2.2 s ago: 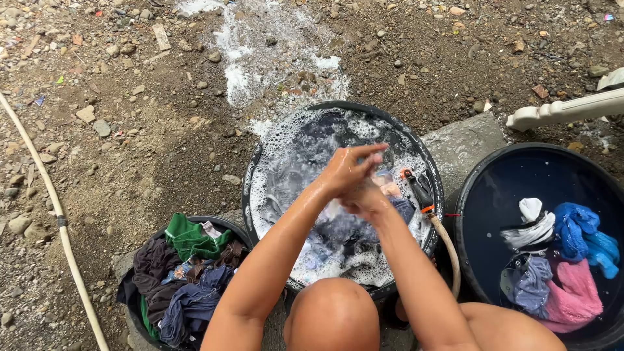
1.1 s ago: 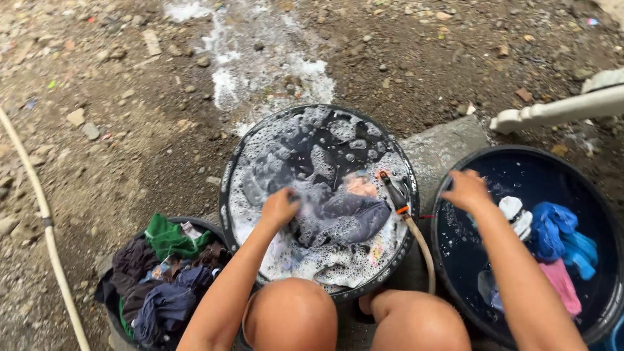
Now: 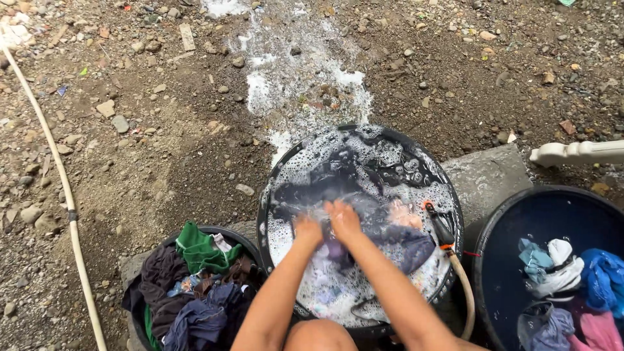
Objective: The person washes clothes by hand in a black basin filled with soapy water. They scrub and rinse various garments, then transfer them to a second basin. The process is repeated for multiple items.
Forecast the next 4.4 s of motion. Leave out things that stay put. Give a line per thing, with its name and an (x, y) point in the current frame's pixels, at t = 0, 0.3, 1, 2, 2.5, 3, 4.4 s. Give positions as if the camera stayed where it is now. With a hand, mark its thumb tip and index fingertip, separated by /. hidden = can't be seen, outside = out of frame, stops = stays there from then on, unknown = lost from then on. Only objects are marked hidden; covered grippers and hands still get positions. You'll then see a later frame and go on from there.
grey garment: (325, 207) (335, 226) (391, 209) (395, 226) (508, 275) (527, 309) (527, 309)
left hand: (323, 221)/(320, 209) (327, 232)/(322, 205) (387, 203)/(382, 184) (399, 191)/(392, 189) (366, 202)/(362, 188) (359, 193)/(355, 179) (349, 207)/(328, 189)
right hand: (335, 225)/(329, 211) (337, 240)/(336, 232) (396, 213)/(386, 193) (359, 220)/(364, 214) (477, 268)/(507, 243) (337, 193)/(347, 186) (357, 172)/(365, 178)

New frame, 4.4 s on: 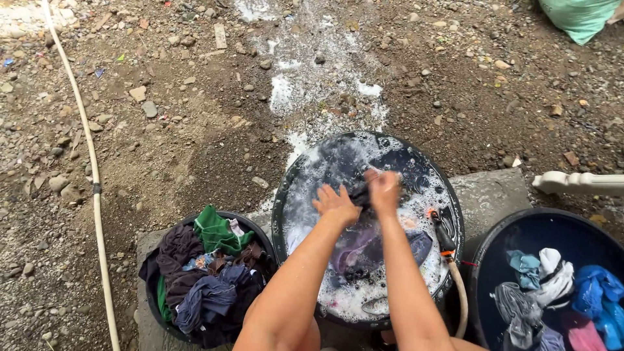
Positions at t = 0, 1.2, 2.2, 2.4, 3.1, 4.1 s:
small black garment: (360, 196) (389, 239) (396, 197) (482, 224) (525, 290) (525, 290)
dark olive garment: hidden hidden hidden (334, 192) (344, 187) (361, 198)
left hand: (358, 206)/(340, 187) (424, 221)/(413, 206) (396, 187)/(380, 163) (372, 209)/(369, 196) (338, 197)/(333, 183) (343, 188)/(333, 189)
right hand: (370, 175)/(376, 182) (400, 207)/(370, 186) (379, 215)/(380, 208) (452, 235)/(463, 221) (338, 214)/(335, 199) (384, 179)/(392, 179)

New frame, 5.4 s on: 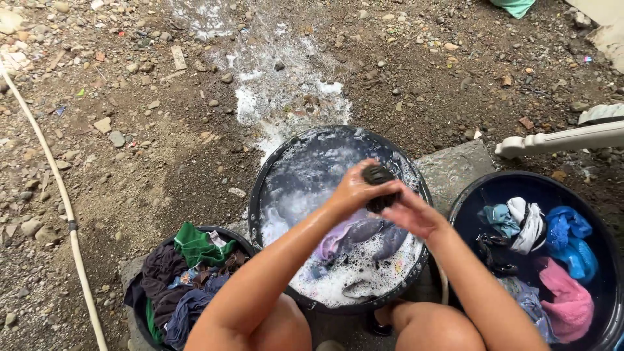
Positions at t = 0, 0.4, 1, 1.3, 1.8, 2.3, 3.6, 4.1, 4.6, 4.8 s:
dark olive garment: (380, 187) (395, 217) (370, 183) (473, 198) (488, 213) stops
peach patterned garment: (374, 196) (374, 196) (374, 196) (374, 196) (377, 190) (323, 196) (320, 199) (343, 166) (377, 191) (386, 194)
left hand: (396, 189)/(388, 173) (411, 200)/(427, 193) (383, 176)/(376, 168) (359, 197)/(361, 184) (343, 198)/(343, 186) (319, 184)/(323, 192) (304, 203)/(294, 187) (349, 211)/(349, 192) (390, 187)/(387, 157) (396, 188)/(411, 169)
right hand: (398, 196)/(381, 182) (372, 208)/(376, 207) (361, 201)/(366, 199) (457, 208)/(484, 198) (353, 207)/(359, 202) (332, 199)/(327, 190) (335, 206)/(342, 195) (358, 164)/(355, 161) (374, 205)/(352, 184) (355, 203)/(348, 199)

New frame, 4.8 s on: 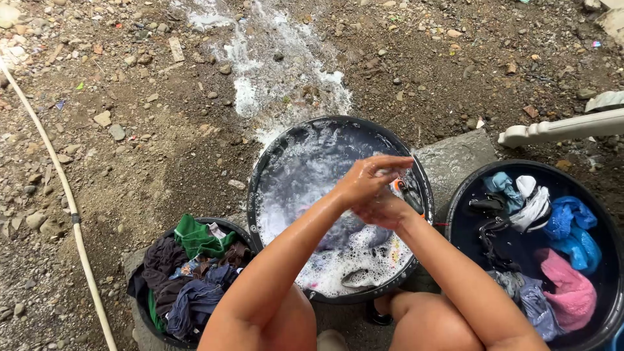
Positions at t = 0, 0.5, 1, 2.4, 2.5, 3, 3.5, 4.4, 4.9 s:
peach patterned garment: (381, 180) (364, 171) (462, 184) (504, 232) stops
pale blue garment with pink print: hidden (305, 204) (328, 198) (316, 179) (308, 177) (306, 196) (310, 188) (330, 177) (368, 177)
left hand: (395, 177)/(409, 158) (364, 155)/(367, 158) (320, 198)/(325, 185) (313, 184)/(314, 182) (316, 196)/(315, 193) (325, 187)/(325, 187) (321, 188)/(322, 190) (345, 194)/(340, 166) (390, 172)/(382, 157)
right hand: (355, 193)/(348, 189) (346, 192)/(349, 191) (453, 192)/(459, 195) (341, 163)/(346, 161) (318, 179)/(321, 169) (296, 202)/(299, 197) (314, 176)/(318, 178) (332, 186)/(331, 173) (389, 188)/(361, 168)

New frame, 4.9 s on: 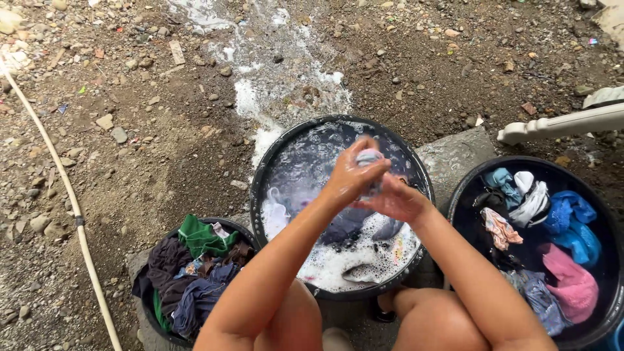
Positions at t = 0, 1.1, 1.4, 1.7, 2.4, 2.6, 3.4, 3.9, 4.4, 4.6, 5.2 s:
pale blue garment with pink print: (369, 168) (369, 172) (476, 190) (474, 220) stops
lilac garment: (313, 203) (313, 203) (313, 203) (322, 188) (315, 153) (313, 156) (328, 191) (340, 169) (324, 193) (321, 185) (356, 154)
left hand: (389, 165)/(381, 152) (371, 166)/(352, 144) (327, 197)/(327, 179) (315, 201)/(328, 187) (317, 166)/(325, 167) (318, 168)/(324, 173) (307, 209)/(304, 196) (304, 176)/(299, 170) (311, 205)/(315, 196) (327, 206)/(325, 185) (364, 163)/(352, 151)
right hand: (389, 181)/(361, 162) (361, 184)/(356, 171) (460, 198)/(473, 193) (434, 192)/(440, 179) (306, 177)/(311, 179) (306, 175)/(310, 173) (331, 209)/(336, 199) (382, 172)/(385, 169) (337, 194)/(337, 187) (331, 191)/(329, 187) (381, 161)/(377, 158)

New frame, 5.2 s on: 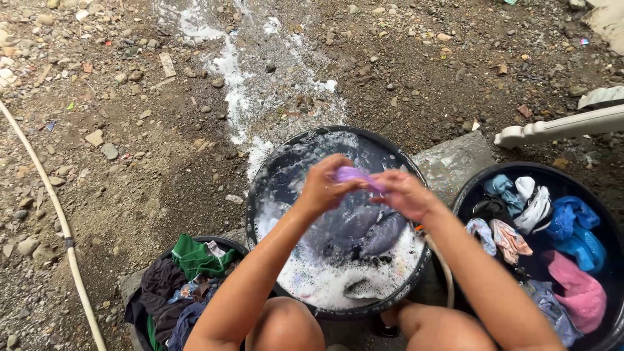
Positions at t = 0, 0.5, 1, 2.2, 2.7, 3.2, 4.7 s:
lilac garment: (357, 178) (385, 201) (366, 173) (499, 246) stops
pale periwinkle garment with dark trim: (270, 218) (270, 218) (270, 218) (313, 179) (317, 205) (337, 192) (313, 203)
left hand: (364, 183)/(352, 170) (408, 183)/(417, 172) (373, 167)/(372, 159) (297, 178)/(305, 173) (304, 209)/(290, 199) (321, 185)/(331, 191) (310, 182)/(328, 188)
right hand: (382, 178)/(378, 175) (352, 203)/(350, 201) (347, 197)/(352, 191) (324, 208)/(321, 187) (325, 219)/(335, 193) (331, 219)/(332, 207) (298, 214)/(308, 207)

